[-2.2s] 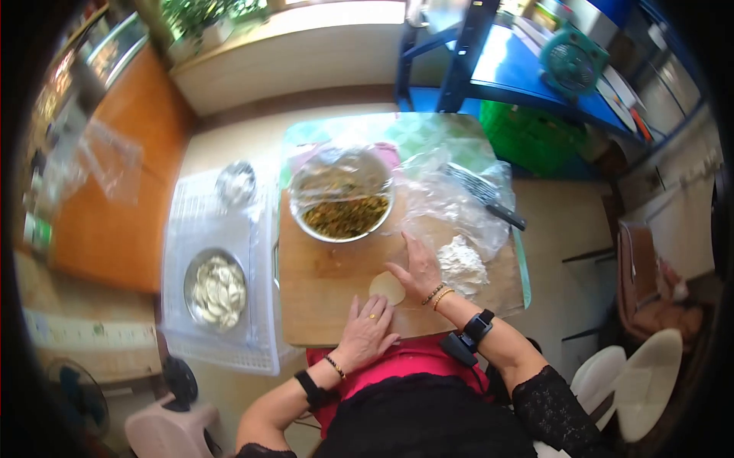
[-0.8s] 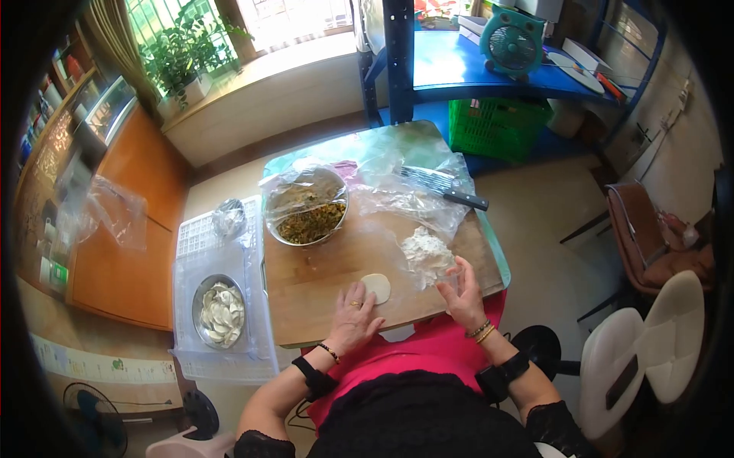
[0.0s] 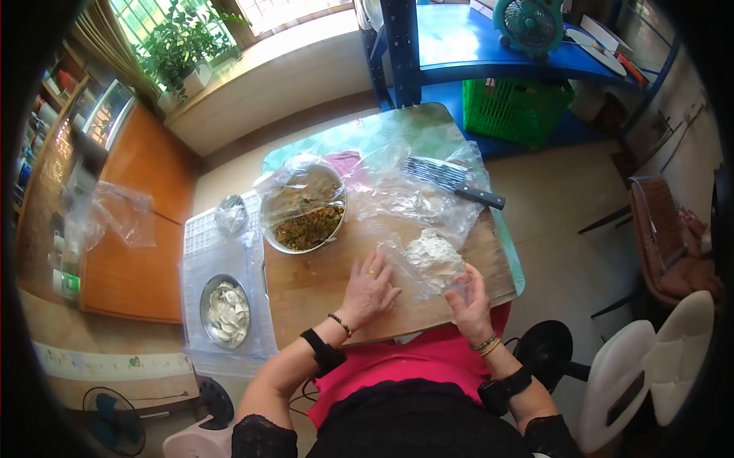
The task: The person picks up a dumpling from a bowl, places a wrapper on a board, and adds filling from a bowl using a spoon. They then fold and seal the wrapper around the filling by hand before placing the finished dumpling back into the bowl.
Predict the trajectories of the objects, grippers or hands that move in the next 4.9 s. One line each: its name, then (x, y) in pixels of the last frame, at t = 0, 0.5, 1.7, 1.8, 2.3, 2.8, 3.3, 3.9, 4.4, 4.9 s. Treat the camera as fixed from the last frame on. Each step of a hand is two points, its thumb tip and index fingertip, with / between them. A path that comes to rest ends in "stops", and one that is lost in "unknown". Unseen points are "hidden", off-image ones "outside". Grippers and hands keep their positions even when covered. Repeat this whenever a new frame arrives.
round dough wrapper: (378, 297) (380, 296) (365, 278) (362, 279) (352, 278) (346, 269) (358, 282) (355, 286) (351, 287) (345, 293)
clear cylindrical dough roller: (458, 286) (452, 290) (392, 280) (376, 278) (381, 250) (377, 245) (382, 241) (378, 252) (365, 259) (359, 272)
left hand: (396, 290)/(389, 264) (387, 311)/(382, 278) (386, 332)/(379, 300) (386, 331)/(379, 299) (384, 320)/(371, 292) (382, 306)/(366, 280) (386, 330)/(376, 301) (386, 333)/(376, 305) (383, 336)/(372, 307) (375, 336)/(363, 309)
right hand: (446, 293)/(465, 265) (437, 298)/(457, 268) (379, 294)/(383, 257) (363, 291)/(362, 255) (368, 259)/(376, 224) (364, 251)/(378, 218) (379, 249)/(382, 212) (369, 259)/(375, 222) (358, 266)/(356, 230) (350, 279)/(353, 241)

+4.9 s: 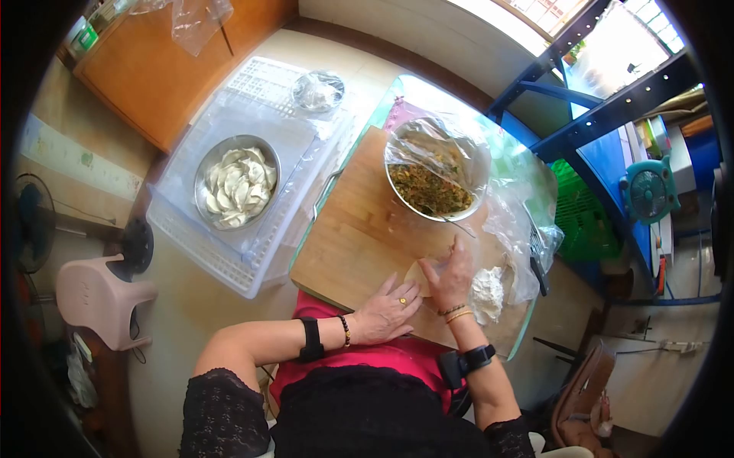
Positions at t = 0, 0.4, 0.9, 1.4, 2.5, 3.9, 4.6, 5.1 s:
round dough wrapper: (421, 278) (438, 287) (436, 286) (429, 282) (430, 288) (429, 278) (429, 281) (421, 273)
clear cylindrical dough roller: (439, 266) (470, 274) (471, 265) (458, 260) (448, 282) (466, 269) (449, 280) (463, 265)
left hand: (409, 330)/(418, 301) (425, 322)/(433, 292) (420, 336)/(433, 308) (417, 334)/(430, 305) (415, 341)/(428, 316) (413, 319)/(426, 291) (412, 330)/(428, 303) (414, 313)/(425, 286)
right hand: (423, 263)/(456, 237) (456, 273)/(483, 248) (454, 260)/(489, 243) (443, 259)/(475, 235) (431, 280)/(464, 254) (453, 270)/(484, 249) (433, 283)/(460, 254) (449, 264)/(481, 246)

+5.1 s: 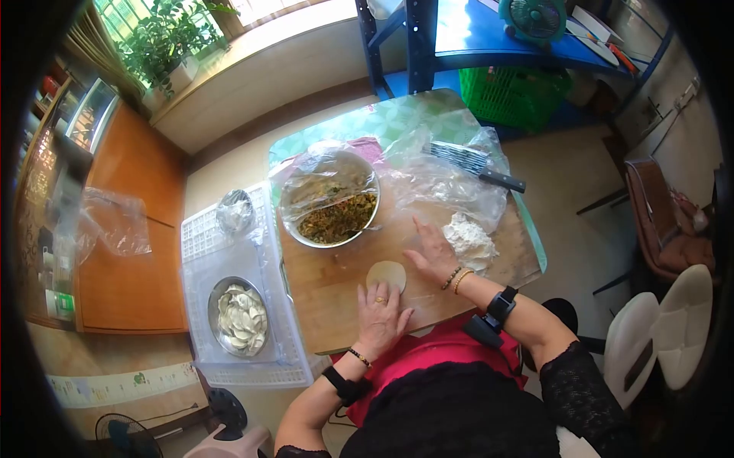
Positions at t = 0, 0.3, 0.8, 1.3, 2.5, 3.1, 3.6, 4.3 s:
round dough wrapper: (387, 279) (404, 280) (397, 280) (392, 284) (407, 272) (398, 281) (388, 287) (403, 286)
clear cylindrical dough roller: (416, 243) (415, 280) (413, 267) (405, 257) (427, 261) (419, 254) (409, 244) (419, 268)
left hand: (409, 311)/(397, 286) (423, 326)/(420, 301) (416, 326)/(410, 299) (407, 324)/(397, 298) (423, 322)/(415, 290) (422, 320)/(408, 292) (417, 325)/(402, 298) (425, 325)/(414, 296)
right hand: (405, 252)/(416, 216) (403, 290)/(402, 254) (399, 281)/(402, 245) (393, 270)/(396, 230) (417, 272)/(418, 235) (409, 266)/(414, 230) (401, 258)/(406, 221) (413, 276)/(409, 239)

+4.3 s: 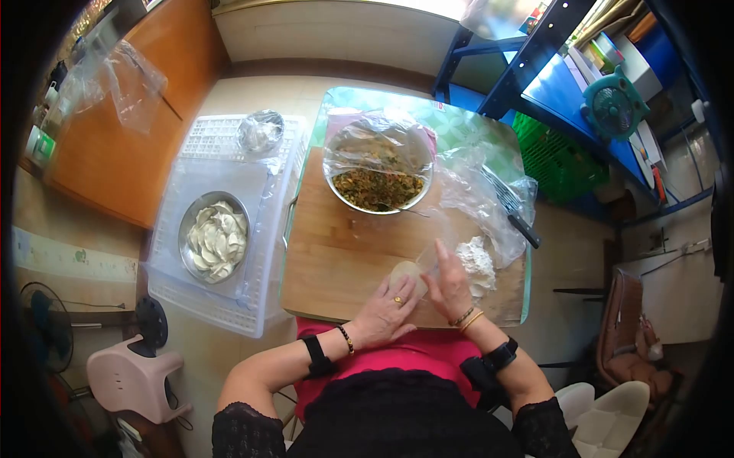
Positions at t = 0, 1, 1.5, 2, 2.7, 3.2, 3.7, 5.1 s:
round dough wrapper: (408, 281) (385, 272) (408, 279) (399, 277) (383, 270) (410, 278) (399, 275) (410, 276)
clear cylindrical dough roller: (435, 270) (440, 246) (438, 253) (421, 255) (437, 245) (431, 255) (410, 271) (422, 271)
left hand: (412, 325)/(414, 294) (402, 312)/(397, 281) (412, 330)/(418, 302) (405, 330)/(406, 298) (398, 314)/(390, 284) (406, 330)/(409, 301) (404, 330)/(403, 300) (411, 337)/(415, 310)
right hand: (424, 275)/(440, 239) (425, 251)/(452, 221) (425, 258)/(446, 226) (407, 260)/(424, 226) (425, 250)/(444, 221) (416, 261)/(440, 230) (397, 275)/(410, 242) (410, 272)/(428, 239)

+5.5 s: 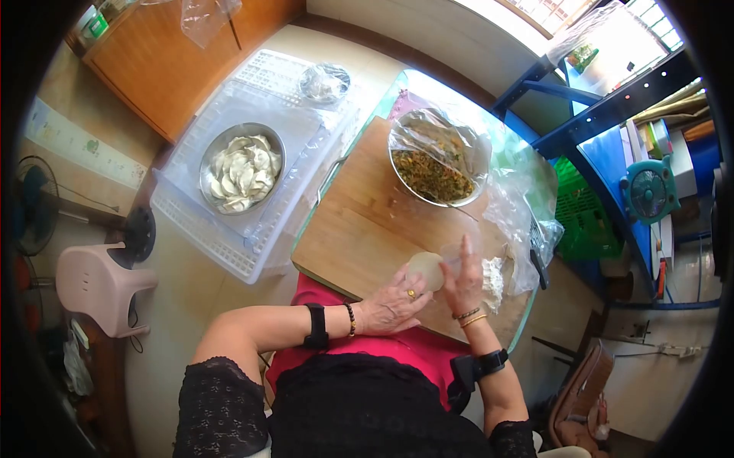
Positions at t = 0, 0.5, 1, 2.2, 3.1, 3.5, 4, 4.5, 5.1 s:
round dough wrapper: (425, 273) (433, 261) (433, 271) (418, 266) (435, 274) (423, 270) (416, 266) (409, 261) (433, 272)
clear cylindrical dough roller: (454, 262) (475, 255) (445, 270) (431, 264) (464, 251) (441, 270) (451, 257) (467, 255) (467, 259)
left hand: (417, 324)/(429, 294) (420, 306)/(427, 274) (416, 328)/(430, 297) (410, 323)/(416, 295) (420, 328)/(433, 303) (414, 327)/(424, 302) (406, 317)/(419, 291) (409, 303)/(418, 277) (417, 324)/(427, 302)
right hand: (442, 264)/(468, 236) (456, 252)/(488, 238) (432, 269)/(457, 243) (415, 263)/(433, 234) (450, 250)/(481, 229) (429, 273)/(452, 242) (439, 260)/(464, 232) (452, 255)/(482, 234) (451, 258)/(483, 240)

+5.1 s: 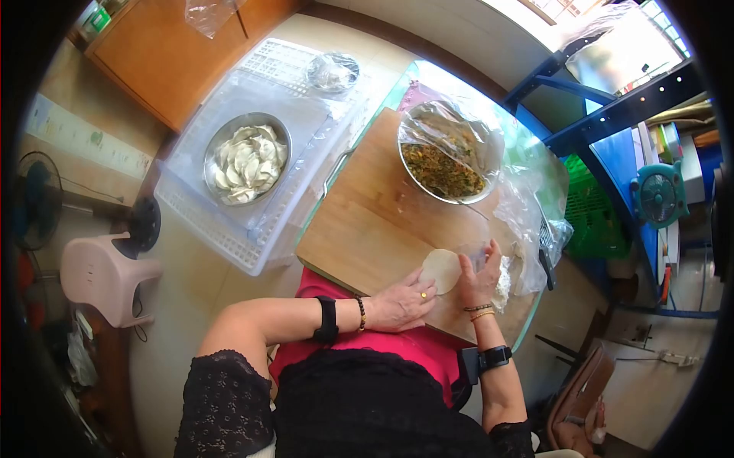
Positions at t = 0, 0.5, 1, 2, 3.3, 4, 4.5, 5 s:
round dough wrapper: (440, 270) (428, 261) (429, 261) (435, 275) (439, 280) (442, 274) (437, 274) (436, 272)
clear cylindrical dough roller: (475, 258) (452, 251) (457, 270) (473, 258) (452, 281) (479, 250) (502, 230) hidden
left hand: (421, 322)/(433, 301) (409, 309)/(420, 287) (427, 322)/(441, 297) (413, 327)/(426, 309) (417, 327)/(435, 310) (416, 310)/(430, 287) (417, 300)/(426, 282) (399, 272)/(401, 278)
right hand: (459, 256)/(492, 238) (436, 254)/(461, 229) (446, 274)/(466, 242) (459, 257)/(492, 238) (439, 288)/(441, 259) (464, 256)/(492, 225) (477, 254)/(486, 241) (421, 298)/(424, 296)

